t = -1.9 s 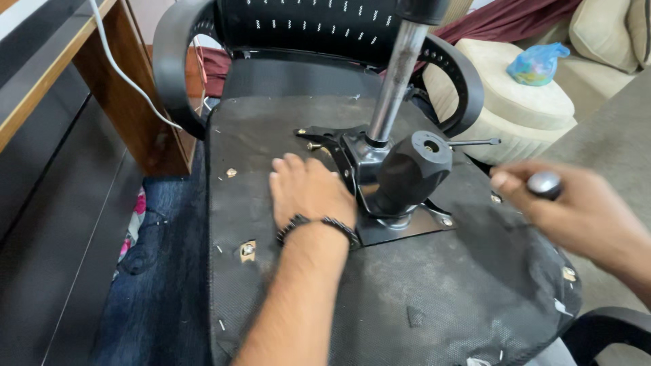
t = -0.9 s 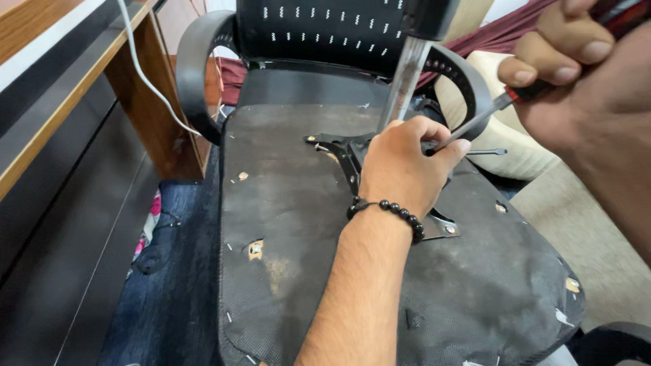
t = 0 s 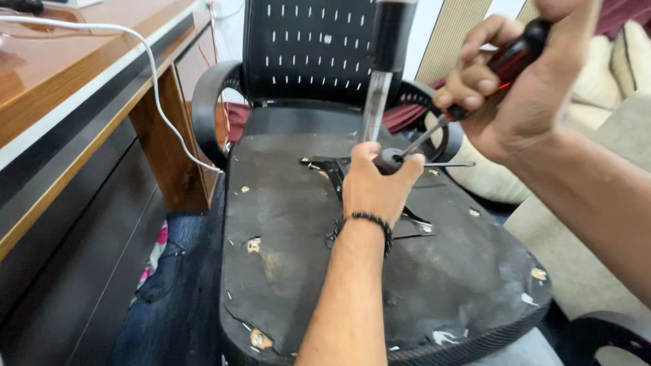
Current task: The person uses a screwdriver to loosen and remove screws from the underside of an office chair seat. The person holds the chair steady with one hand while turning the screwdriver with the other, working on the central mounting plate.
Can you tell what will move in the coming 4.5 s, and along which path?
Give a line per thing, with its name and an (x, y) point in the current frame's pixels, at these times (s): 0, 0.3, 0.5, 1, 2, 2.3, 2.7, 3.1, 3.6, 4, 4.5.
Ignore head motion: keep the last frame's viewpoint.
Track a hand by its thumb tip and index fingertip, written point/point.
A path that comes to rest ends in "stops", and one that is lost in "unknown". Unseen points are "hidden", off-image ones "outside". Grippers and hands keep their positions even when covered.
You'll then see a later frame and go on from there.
red and black screwdriver: (470, 100) (468, 119) (479, 108) (468, 92) (439, 82) (439, 84) (437, 124) (443, 121) (435, 134) (448, 122) (450, 128)
black office chair seat with mounting plate and post: (366, 232) (370, 256) (364, 245) (371, 265) (357, 269) stops
left hand: (421, 160)/(379, 147) (416, 177)/(387, 163) (428, 169)/(387, 149) (461, 145)/(405, 118) (446, 137)/(418, 117) (434, 127)/(414, 102) (446, 120)/(429, 117) (448, 147)/(418, 122) (419, 137)/(415, 117) (415, 143)/(413, 130) (342, 146)/(343, 131)
right hand: (570, 7)/(490, 75) (532, 31)/(465, 92) (565, 25)/(487, 84) (523, 9)/(523, 65) (458, 4)/(438, 51) (453, 7)/(431, 50) (492, 92)/(461, 99) (480, 69)/(459, 88) (447, 119)/(436, 103) (451, 96)/(444, 102) (446, 103)/(447, 109)

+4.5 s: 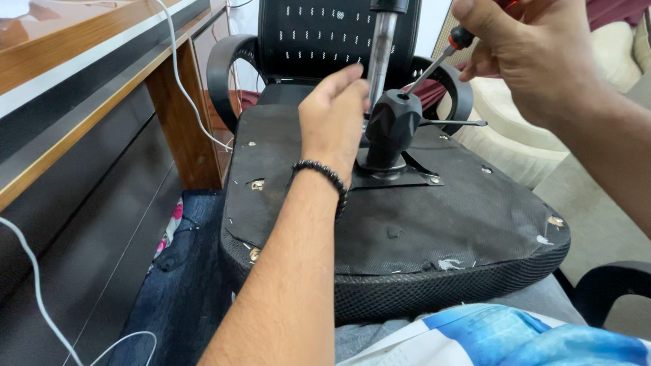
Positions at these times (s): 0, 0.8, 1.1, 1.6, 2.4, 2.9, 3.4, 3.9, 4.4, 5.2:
red and black screwdriver: (463, 37) (520, 127) (515, 131) (512, 126) (504, 117) (492, 109) (471, 102) (469, 105) (470, 111) (485, 109)
left hand: (362, 86)/(364, 76) (439, 175)/(436, 166) (439, 179)/(447, 167) (448, 179)/(449, 169) (443, 174)/(440, 171) (451, 171)/(440, 172) (448, 168)/(444, 163) stops
right hand: (458, 5)/(460, 20) (535, 103)/(540, 102) (527, 108)/(534, 103) (479, 133)/(524, 109) (475, 131)/(493, 99) (482, 124)/(496, 122) (456, 114)/(460, 120) (454, 118)/(456, 114) (457, 126)/(452, 119) (472, 117)/(481, 118)

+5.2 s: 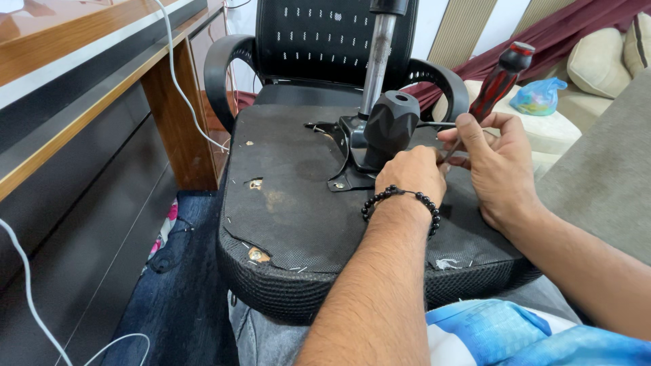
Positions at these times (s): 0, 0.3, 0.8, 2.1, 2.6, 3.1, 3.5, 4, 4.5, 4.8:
red and black screwdriver: (480, 110) (479, 105) (473, 111) (479, 113) (482, 114) (494, 118) (481, 110) (467, 108) (472, 105) (473, 105)
left hand: (447, 167)/(437, 166) (440, 169)/(436, 164) (444, 169)/(435, 170) (454, 168)/(432, 176) (445, 176)/(436, 174) (449, 173)/(443, 170) (431, 178)/(434, 167) (431, 170)/(435, 166) (432, 172)/(435, 165) (432, 177)/(435, 166)
right hand: (468, 117)/(476, 119) (480, 115)/(461, 117) (463, 125)/(469, 110) (452, 128)/(477, 126) (471, 129)/(465, 119) (465, 122)/(489, 127) (463, 122)/(470, 121) (475, 117)/(462, 116) (477, 116)/(455, 119) (469, 117)/(451, 124)

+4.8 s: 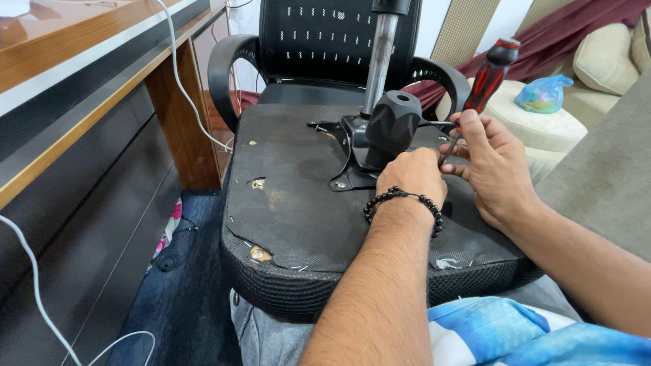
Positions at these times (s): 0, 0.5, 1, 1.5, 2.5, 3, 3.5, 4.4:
right hand: (471, 116)/(453, 123) (481, 110)/(471, 114) (473, 115)/(467, 121) (474, 114)/(472, 109) (482, 114)/(459, 116) (486, 114)/(464, 115) (475, 115)/(468, 114) (468, 119)/(476, 118)

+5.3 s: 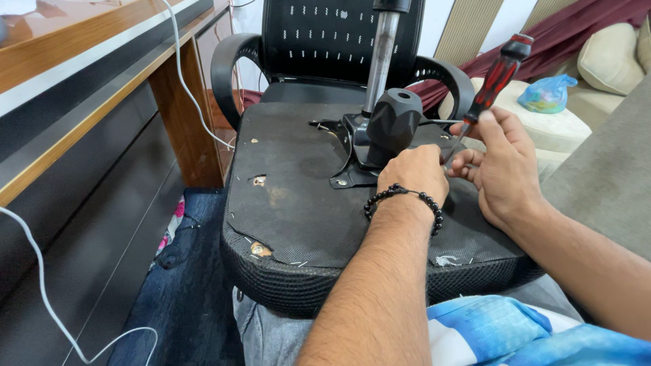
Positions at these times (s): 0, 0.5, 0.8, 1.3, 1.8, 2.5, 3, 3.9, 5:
red and black screwdriver: (483, 101) (481, 100) (479, 99) (477, 107) (465, 100) (464, 100) (492, 113) stops
right hand: (488, 117)/(475, 112) (477, 117)/(473, 116) (487, 113)/(466, 116) (450, 125)/(471, 123) (454, 129)/(451, 118) (469, 115)/(454, 108) (457, 121)/(461, 120) (470, 118)/(481, 114) (469, 120)/(485, 114)

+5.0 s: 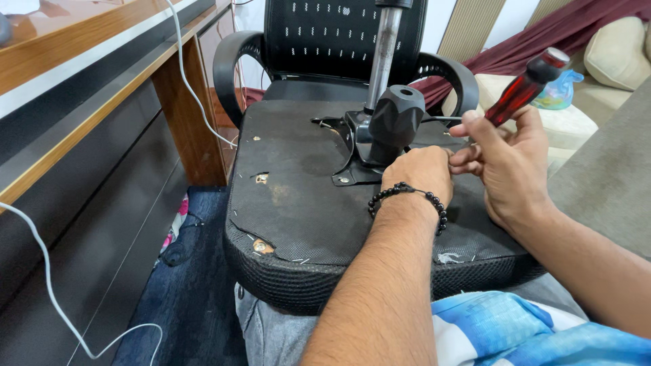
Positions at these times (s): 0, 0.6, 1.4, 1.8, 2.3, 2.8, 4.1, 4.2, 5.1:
red and black screwdriver: (500, 112) (504, 107) (498, 105) (492, 101) (491, 104) (489, 101) (480, 102) stops
right hand: (473, 118)/(490, 112) (487, 115)/(495, 109) (483, 117)/(478, 113) (481, 117)/(470, 110) (478, 116)/(471, 111) (475, 114)/(468, 110) (461, 123)/(475, 113) (459, 123)/(483, 118) (465, 117)/(477, 118)

